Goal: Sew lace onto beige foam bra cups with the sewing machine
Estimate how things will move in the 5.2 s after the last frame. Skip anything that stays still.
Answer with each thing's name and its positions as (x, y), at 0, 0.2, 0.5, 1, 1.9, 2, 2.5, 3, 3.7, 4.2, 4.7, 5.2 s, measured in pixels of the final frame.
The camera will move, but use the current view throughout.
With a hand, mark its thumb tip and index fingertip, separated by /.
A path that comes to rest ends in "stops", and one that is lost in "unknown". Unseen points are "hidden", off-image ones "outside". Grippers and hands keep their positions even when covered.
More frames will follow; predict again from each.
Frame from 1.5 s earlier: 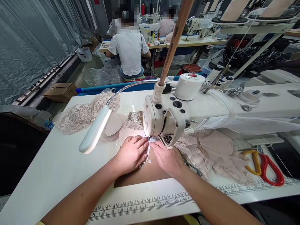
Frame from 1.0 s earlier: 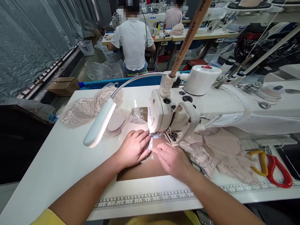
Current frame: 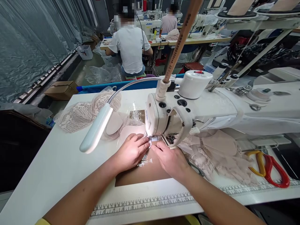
beige foam bra cup with lace (first): (133, 135) (133, 134) (132, 132) (130, 138) (130, 142) (129, 145) (129, 148) (130, 151) (131, 146) (130, 141) (129, 134) (128, 132)
left hand: (147, 150)/(152, 145) (146, 147)/(152, 143) (146, 145)/(150, 140) (145, 151)/(144, 144) (137, 165)/(150, 153) (137, 161)/(147, 157) (140, 142)/(134, 149) (139, 154)/(132, 159) (148, 157)/(151, 148) (143, 152)/(150, 146) (140, 145)/(148, 138) (140, 145)/(142, 134)
right hand: (161, 150)/(151, 145) (160, 149)/(151, 143) (160, 147)/(151, 141) (159, 147)/(154, 143) (159, 149)/(151, 144) (159, 149)/(151, 145) (147, 156)/(148, 146) (150, 160)/(147, 161) (162, 167)/(156, 164) (160, 161)/(153, 157) (156, 152)/(150, 147) (161, 154)/(154, 144)

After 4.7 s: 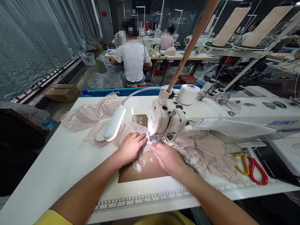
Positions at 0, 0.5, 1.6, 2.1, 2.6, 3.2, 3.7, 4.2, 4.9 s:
beige foam bra cup with lace (first): (132, 135) (131, 133) (138, 167) (140, 176) (138, 179) (139, 179) (141, 180) (147, 181) (149, 188)
dark metal thread snips: (189, 167) hidden (181, 164) (163, 158) (157, 155) (153, 155) (152, 155) (158, 155) (156, 161)
left hand: (141, 145)/(149, 140) (142, 145)/(144, 135) (140, 153)/(138, 137) (147, 157)/(144, 156) (147, 158)/(150, 156) (148, 160)/(144, 164) (149, 160)/(143, 165) (138, 163)/(143, 152) (148, 162)/(144, 166)
right hand: (157, 152)/(150, 147) (161, 153)/(154, 145) (190, 170)/(176, 159) (164, 162)/(155, 154) (152, 159)/(148, 155) (149, 157)/(145, 157) (148, 156)/(147, 157) (151, 159)/(152, 159) (151, 163)/(151, 164)

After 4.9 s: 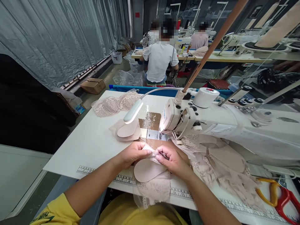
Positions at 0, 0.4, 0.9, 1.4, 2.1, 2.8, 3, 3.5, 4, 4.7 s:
beige foam bra cup with lace (first): (151, 173) (153, 172) (153, 173) (159, 169) (172, 176) stops
beige foam bra cup with lace (second): (127, 131) (127, 131) (127, 131) (133, 141) (132, 157) (137, 160) (137, 159) (139, 158) (139, 161) (137, 165)
dark metal thread snips: (162, 154) (162, 151) (159, 150) (157, 169) (157, 147) (157, 145) (157, 143) (155, 146) (155, 147) (153, 150)
left hand: (154, 152)/(150, 156) (158, 153)/(156, 155) (156, 155)/(154, 157) (139, 135)/(139, 129) (147, 144)/(145, 145) (148, 148)/(145, 148) (149, 148)/(146, 149) (149, 146)/(149, 148) (150, 149)/(149, 151) (150, 153)/(142, 153)
right hand: (157, 154)/(156, 156) (160, 153)/(156, 150) (159, 150)/(157, 152) (165, 170)/(161, 171) (149, 149)/(146, 143) (150, 145)/(149, 148) (153, 144)/(150, 139) (154, 148)/(151, 143) (151, 150)/(149, 147) (149, 151)/(149, 150)

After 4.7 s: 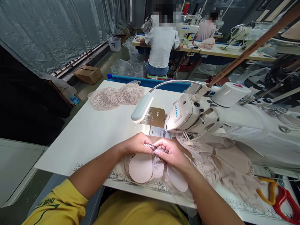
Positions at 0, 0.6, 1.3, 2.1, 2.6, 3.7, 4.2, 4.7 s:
beige foam bra cup with lace (first): (177, 178) (178, 174) (135, 160) (129, 94) stops
beige foam bra cup with lace (second): (142, 167) (142, 164) (105, 120) (103, 98) stops
dark metal thread snips: (158, 149) (182, 157) (147, 142) (150, 150) (224, 173) outside (199, 183) (151, 188)
beige foam bra cup with lace (third): hidden hidden hidden hidden (206, 157) outside (182, 207) (143, 178)
left hand: (156, 153)/(146, 152) (148, 145)/(147, 149) (98, 117)/(97, 120) (115, 119)/(118, 108) (179, 196)/(184, 185) unknown
right hand: (155, 151)/(154, 149) (178, 159)/(178, 154) (141, 142)/(143, 149) (154, 151)/(148, 148) (215, 167)/(211, 168) outside (206, 185)/(186, 170) (149, 195)/(141, 182)

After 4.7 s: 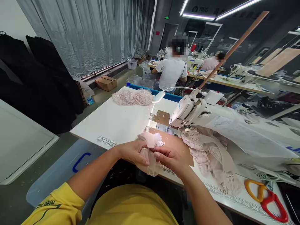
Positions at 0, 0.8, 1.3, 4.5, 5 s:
dark metal thread snips: (156, 151) (187, 155) (195, 161) stops
beige foam bra cup with lace (third): (152, 139) (152, 139) (174, 156) hidden (200, 188)
beige foam bra cup with lace (fourth): (147, 161) (116, 128) stops
left hand: (149, 165)/(155, 158) (136, 125)/(136, 112) (154, 160)/(166, 149) unknown
right hand: (155, 153)/(148, 151) (187, 156)/(184, 150) (181, 162)/(172, 160) unknown

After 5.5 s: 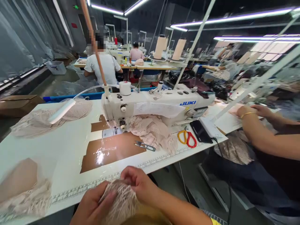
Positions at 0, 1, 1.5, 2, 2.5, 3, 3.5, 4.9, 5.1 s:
beige foam bra cup with lace (third): (120, 203) (106, 168) (107, 161) (97, 180) (101, 171) (103, 175) (102, 174) (96, 139) (101, 141)
left hand: (116, 185)/(113, 199) (95, 154)/(94, 169) (104, 177)/(107, 169) (97, 182)/(99, 163) (99, 171)/(103, 165) (101, 165)/(102, 170) (102, 163)/(100, 172) (111, 136)/(111, 142) (121, 143)/(119, 146)
right hand: (118, 196)/(120, 181) (113, 159)/(116, 165) (115, 147)/(118, 151) (103, 172)/(108, 172) (107, 159)/(111, 162) (105, 161)/(108, 165) (107, 160)/(106, 156) (126, 137)/(125, 140) (124, 137)/(119, 140)

